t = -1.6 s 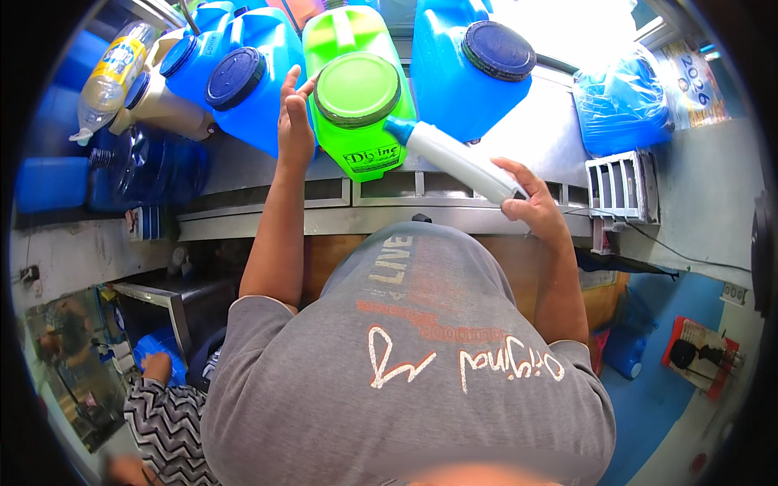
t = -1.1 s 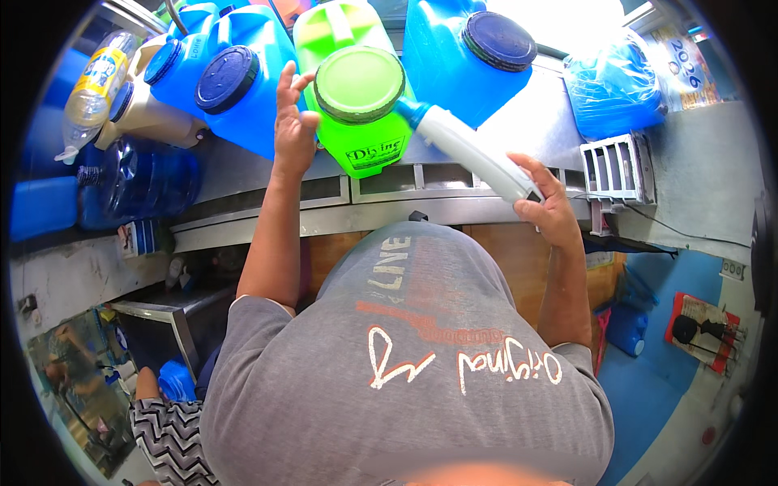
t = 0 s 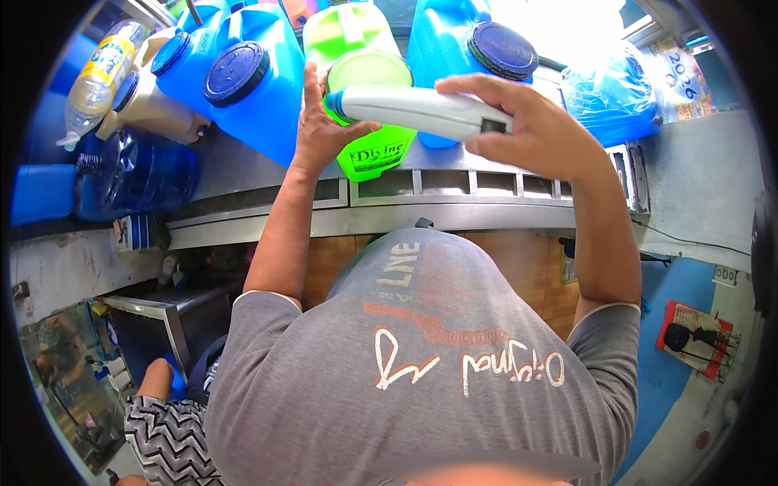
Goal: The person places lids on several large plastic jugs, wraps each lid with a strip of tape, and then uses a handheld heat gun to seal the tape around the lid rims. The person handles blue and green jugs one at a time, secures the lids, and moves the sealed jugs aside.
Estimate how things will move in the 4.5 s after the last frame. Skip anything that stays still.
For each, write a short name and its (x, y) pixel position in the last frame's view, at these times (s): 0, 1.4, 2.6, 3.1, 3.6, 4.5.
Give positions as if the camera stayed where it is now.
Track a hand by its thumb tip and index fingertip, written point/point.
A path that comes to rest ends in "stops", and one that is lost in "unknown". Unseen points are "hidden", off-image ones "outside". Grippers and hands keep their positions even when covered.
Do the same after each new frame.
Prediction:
white heat gun with blue nozzle: (419, 111) (463, 157) (470, 139) (473, 136) (476, 134) (468, 153)
left hand: (380, 126)/(311, 62) (307, 63)/(315, 48) (300, 51)/(319, 41) (298, 70)/(292, 52) (303, 57)/(313, 49) (289, 93)/(281, 81)
right hand: (478, 145)/(444, 90) (514, 184)/(491, 151) (518, 171)/(502, 132) (509, 180)/(495, 141) (514, 176)/(497, 139) (524, 192)/(505, 142)

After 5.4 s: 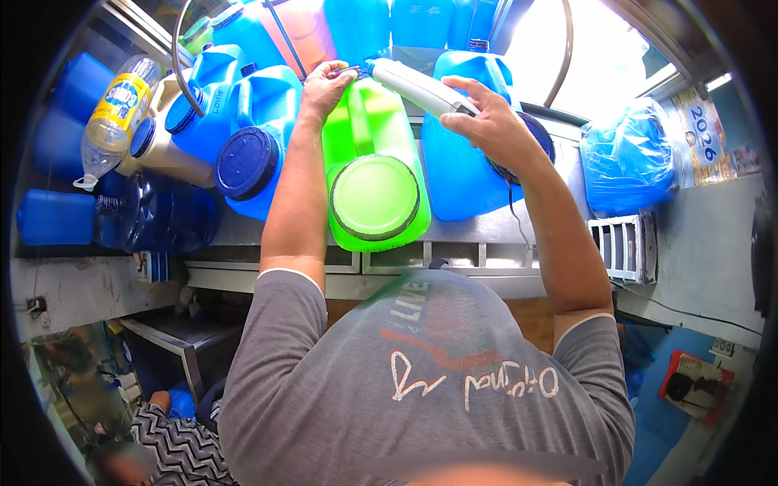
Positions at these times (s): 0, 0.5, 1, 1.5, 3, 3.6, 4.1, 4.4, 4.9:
white heat gun with blue nozzle: (422, 90) (425, 90) (416, 89) (414, 87) (401, 78) (552, 169) (663, 259) (659, 258) (659, 253)
left hand: (354, 74)/(345, 67) (341, 70)/(342, 66) (337, 72)/(342, 65) (334, 77)/(331, 62) (333, 73)/(332, 61) (343, 66)/(335, 60) (341, 80)/(331, 66) (330, 73)/(323, 66) (321, 76)/(308, 72)
right hand: (444, 120)/(445, 85) (447, 119)/(444, 81) (439, 118)/(441, 84) (439, 112)/(439, 77) (435, 93)/(431, 63) (596, 238)/(594, 186) (662, 281)/(665, 271) (660, 277)/(657, 268) (658, 274)/(655, 267)

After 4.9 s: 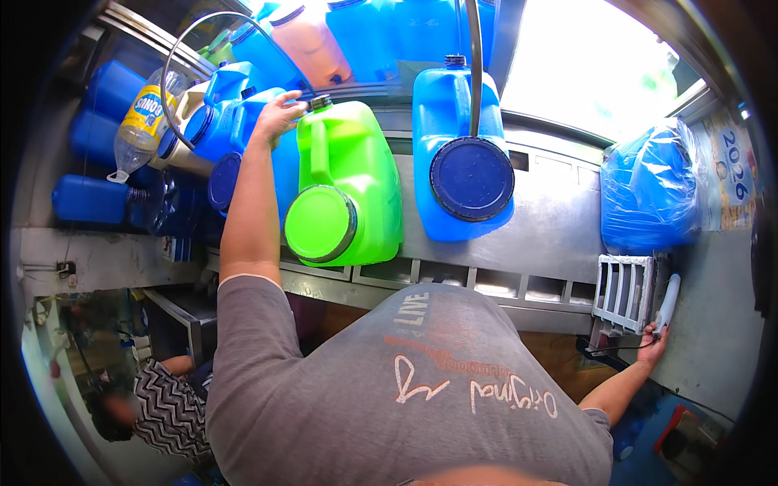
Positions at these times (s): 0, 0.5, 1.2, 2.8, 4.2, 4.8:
green plastic jug with green lid: (344, 185) (344, 185) (344, 185) (344, 185) (340, 199) (344, 201)
left hand: (308, 99)/(302, 93) (313, 97)/(303, 92) (326, 102)/(327, 93) (299, 150)/(295, 127) (362, 246)/(299, 213) (299, 225)/(301, 194)
right hand: (667, 326)/(665, 316) (659, 318)/(667, 320) (662, 318)/(673, 324) (561, 311)/(571, 300) (326, 201)/(323, 174) (325, 189)/(329, 172)

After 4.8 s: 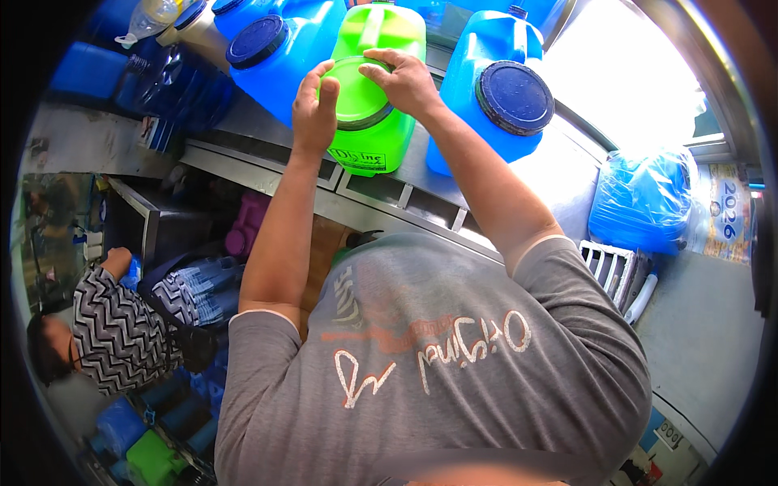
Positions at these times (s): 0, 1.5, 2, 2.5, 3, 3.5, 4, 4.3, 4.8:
green plastic jug with green lid: (373, 90) (368, 85) (368, 85) (363, 90) (345, 86) (343, 85) (331, 75) (372, 83) (357, 99)
left hand: (333, 83)/(333, 67) (327, 122)/(285, 80) (341, 133)/(301, 78) (343, 133)/(314, 65) (276, 88)/(226, 56) (272, 64)/(242, 23) (332, 158)/(334, 85) (388, 132)/(395, 73) (301, 150)/(334, 96)
right hand: (363, 67)/(368, 58) (381, 99)/(387, 77) (381, 85)/(391, 66) (366, 78)/(379, 60) (350, 134)/(350, 68) (334, 116)/(365, 64) (400, 42)/(427, 38) (430, 2)/(423, 14) (428, 49)/(423, 46)

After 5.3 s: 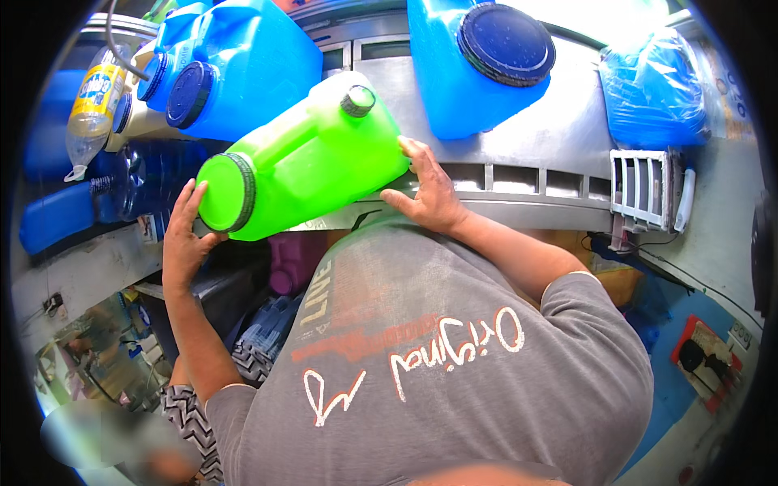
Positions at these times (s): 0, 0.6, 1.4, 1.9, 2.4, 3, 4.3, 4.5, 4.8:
green plastic jug with green lid: (310, 160) (317, 162) (254, 210) (218, 208) (193, 201) (167, 189) (191, 185) stops
left hand: (217, 236)/(204, 184) (243, 199)/(200, 162) (177, 227)/(152, 191) (157, 214)/(137, 189) (158, 196)/(136, 174) (136, 220)/(119, 217) (159, 204)/(129, 187) (191, 135)/(151, 109) (222, 106)/(189, 77)
right hand: (385, 193)/(401, 136) (388, 185)/(386, 116) (327, 249)/(302, 203) (274, 263)/(265, 201) (252, 260)/(253, 186) (202, 157)/(225, 122) (294, 204)/(300, 183) (353, 199)/(360, 177) (459, 139)/(469, 130)

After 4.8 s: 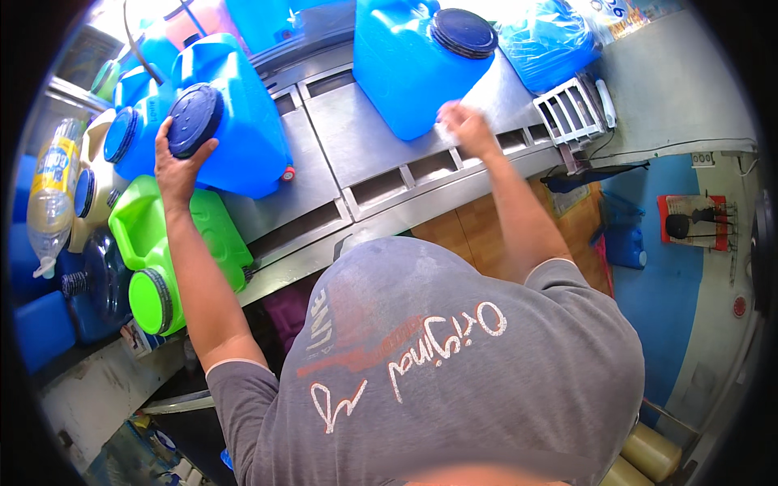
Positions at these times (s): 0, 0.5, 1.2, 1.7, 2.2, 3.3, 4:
blue plastic jug: (415, 63) (416, 56) (415, 56) (430, 51) (436, 46) (434, 48) (422, 51)
dark navy round jug lid: (464, 33) (446, 33) (451, 36) (453, 37) (455, 36) (486, 9) (445, 37)
left hand: (215, 141)/(170, 119) (230, 154)/(176, 139) (265, 141)/(194, 127) (469, 32)/outside (488, 54)/(421, 24) (483, 57)/(442, 6) (447, 18)/(415, 1)
right hand: (436, 121)/(438, 115) (439, 52)/(429, 7) (425, 35)/(434, 7) (430, 34)/(408, 18) (457, 22)/(439, 13) outside/(456, 1) (453, 74)/(418, 24)

